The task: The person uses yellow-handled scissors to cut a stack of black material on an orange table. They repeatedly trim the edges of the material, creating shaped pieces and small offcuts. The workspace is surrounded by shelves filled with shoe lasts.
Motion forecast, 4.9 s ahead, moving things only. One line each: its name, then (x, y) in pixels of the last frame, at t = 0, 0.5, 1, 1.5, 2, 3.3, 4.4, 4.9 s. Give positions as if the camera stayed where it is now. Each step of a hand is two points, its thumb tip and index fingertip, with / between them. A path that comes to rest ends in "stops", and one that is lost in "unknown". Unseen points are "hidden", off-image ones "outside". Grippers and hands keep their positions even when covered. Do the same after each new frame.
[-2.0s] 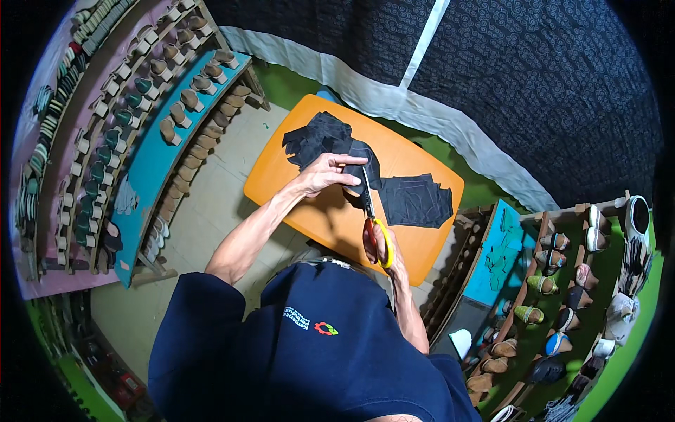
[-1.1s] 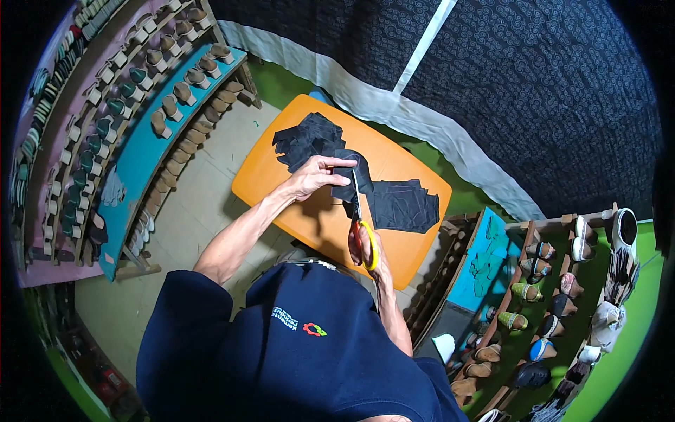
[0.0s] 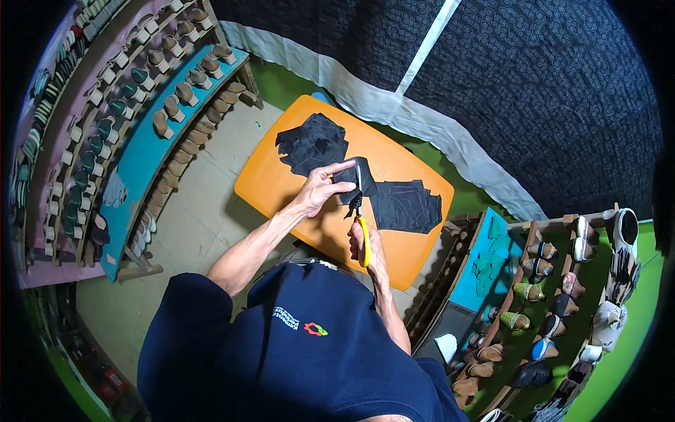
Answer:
small black fabric piece: (353, 179) (354, 178) (358, 186) (335, 175) (332, 178) (356, 170) (355, 158) (355, 161)
left hand: (351, 188)/(354, 163) (352, 189)/(354, 163) (354, 199)/(358, 172) (335, 176)/(344, 171) (327, 181)/(343, 179) (352, 179)/(353, 168) (362, 172)/(354, 151) (363, 176)/(357, 154)
right hand: (352, 223)/(353, 237) (351, 223)/(354, 239) (353, 220)/(355, 236) (360, 235)/(354, 245) (357, 233)/(349, 243) (350, 224)/(356, 237) (364, 218)/(362, 236) (362, 217)/(359, 233)

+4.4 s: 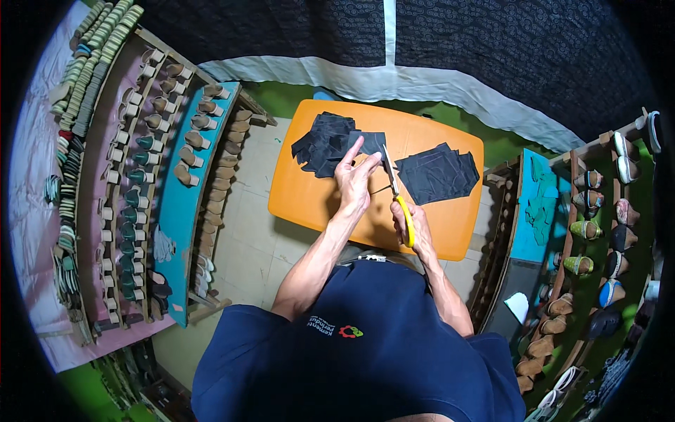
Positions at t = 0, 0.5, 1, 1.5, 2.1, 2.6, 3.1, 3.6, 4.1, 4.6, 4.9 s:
yellow-handled scissors: (398, 195) (396, 194) (395, 191) (395, 189) (398, 188) (403, 188) (399, 196) (413, 209) (429, 219) (427, 218) (423, 212)
small black fabric piece: (367, 145) (368, 147) (368, 150) (376, 155) (376, 153) (376, 156) (370, 170) (323, 156) (326, 146) stops
wide black fabric offcut: hidden hidden hidden hidden hidden (395, 169) (395, 169) (395, 169) (370, 169) (339, 210) (319, 237)
thin black offcut sliver: (381, 190) (381, 190) (381, 190) (381, 190) (381, 190) (381, 190) (381, 190) (381, 190) (381, 190) (333, 203) hidden
left hand: (376, 157)/(363, 139) (378, 161)/(366, 141) (378, 163)/(366, 142) (379, 164)/(370, 146) (381, 162)/(373, 147) (380, 166)/(358, 139) (374, 176)/(357, 139) (330, 160)/(305, 126) (380, 187)/(379, 164) (357, 234)/(361, 220) (314, 157)/(310, 148)
right hand: (391, 202)/(397, 221) (390, 202)/(393, 218) (391, 198)/(395, 216) (396, 193)/(389, 212) (400, 190)/(391, 209) (397, 192)/(395, 213) (395, 205)/(392, 220) (407, 213)/(404, 228) (425, 222)/(420, 237) (420, 222)/(418, 237) (416, 218)/(418, 233)

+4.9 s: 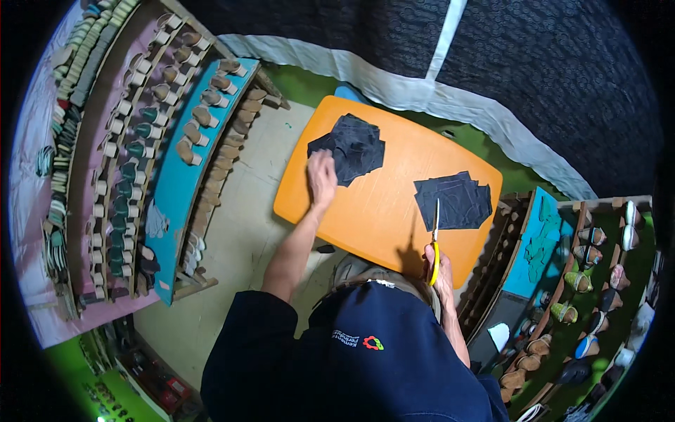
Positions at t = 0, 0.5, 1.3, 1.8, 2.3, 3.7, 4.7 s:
yellow-handled scissors: (435, 242) (442, 246) (441, 249) (441, 247) (449, 251) (421, 218) (414, 232)
black fabric piece with traced outline: (447, 202) (447, 202) (447, 202) (447, 202) (444, 199) (398, 219) (387, 165)
left hand: (332, 162)/(328, 151) (338, 144)/(330, 136) (354, 150)/(351, 135) (429, 199)/(424, 178) (428, 208)/(427, 194) (392, 216)/(389, 198) (384, 177)/(385, 134)
right hand: (427, 246)/(425, 260) (435, 249)/(431, 264) (433, 252)/(434, 271) (434, 250)/(432, 268) (441, 253)/(440, 272) (400, 226)/(406, 231) (404, 244)/(407, 250)

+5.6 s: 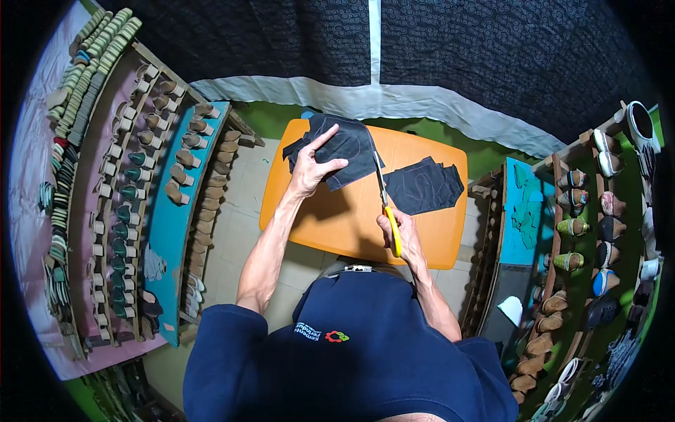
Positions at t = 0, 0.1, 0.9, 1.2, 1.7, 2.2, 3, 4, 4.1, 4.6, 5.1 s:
black fabric piece with traced outline: (343, 151) (344, 150) (348, 150) (347, 151) (348, 159) (348, 162) (354, 169) (339, 172) (341, 172) (343, 174) (347, 176)
left hand: (346, 164)/(339, 129) (346, 164)/(339, 128) (350, 166)/(343, 130) (347, 163)/(341, 130) (348, 170)/(344, 139) (349, 175)/(344, 142) (356, 185)/(351, 150) (335, 180)/(346, 158) (336, 182)/(347, 160) (336, 184)/(347, 162) (340, 189)/(352, 163)
right hand: (376, 217)/(385, 228) (375, 217)/(386, 228) (381, 210)/(387, 222) (380, 211)/(388, 224) (377, 210)/(384, 220) (377, 208)/(385, 220) (377, 201)/(384, 213) (384, 225)/(385, 233) (381, 226)/(387, 234) (378, 227)/(389, 236) (374, 227)/(387, 234)

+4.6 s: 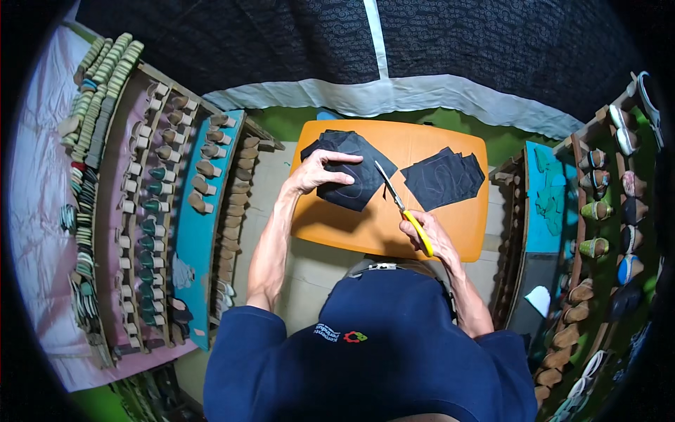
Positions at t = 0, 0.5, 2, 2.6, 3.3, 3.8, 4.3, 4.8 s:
yellow-handled scissors: (404, 210) (402, 207) (402, 212) (407, 204) (451, 157) (410, 200) (393, 190) (392, 188)
black fabric piece with traced outline: (358, 173) (361, 175) (366, 208) (361, 156) (394, 199) (354, 147) (371, 145) (371, 147)
left hand: (351, 183)/(361, 161) (356, 188)/(366, 161) (363, 222)/(383, 190) (366, 171)/(353, 151) (382, 217)/(386, 201) (364, 159)/(350, 144) (376, 159)/(361, 142) (375, 160)/(360, 143)
right hand: (397, 224)/(409, 232) (393, 224)/(407, 230) (393, 225)/(405, 233) (397, 214)/(403, 225) (420, 175)/(434, 170) (399, 211)/(402, 215) (389, 194)/(389, 212) (386, 193)/(392, 212)

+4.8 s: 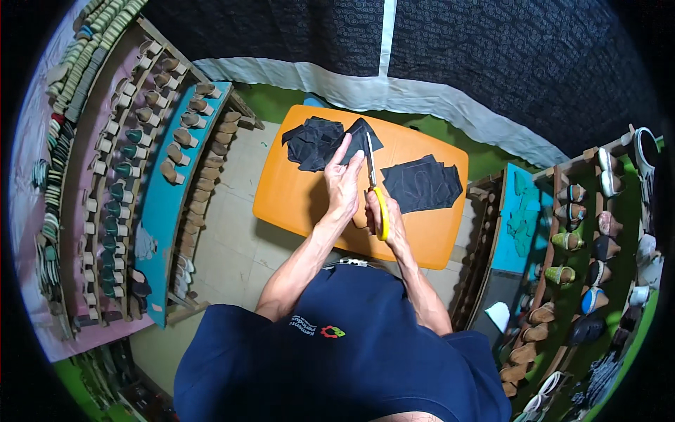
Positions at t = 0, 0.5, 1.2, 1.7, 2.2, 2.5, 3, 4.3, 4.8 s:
yellow-handled scissors: (374, 187) (376, 181) (378, 181) (377, 180) (377, 186) (378, 200) (370, 203) stops
black fabric piece with traced outline: (360, 141) (363, 145) (360, 142) (355, 138) (345, 138) (346, 136) (341, 138) (355, 147) (353, 150)
left hand: (362, 155)/(349, 135) (364, 160)/(354, 141) (361, 154)/(347, 138) (362, 150)/(341, 133) (353, 145)/(337, 126) (350, 152)/(352, 125) (343, 158)/(352, 128) (347, 166)/(357, 136) (345, 160)/(354, 134)
right hand: (368, 190)/(370, 210) (375, 183)/(366, 202) (371, 185)/(370, 204) (367, 187)/(371, 206) (368, 195)/(374, 213) (372, 209)/(376, 223) (367, 211)/(370, 226) (363, 215)/(374, 227) (363, 217)/(376, 228)

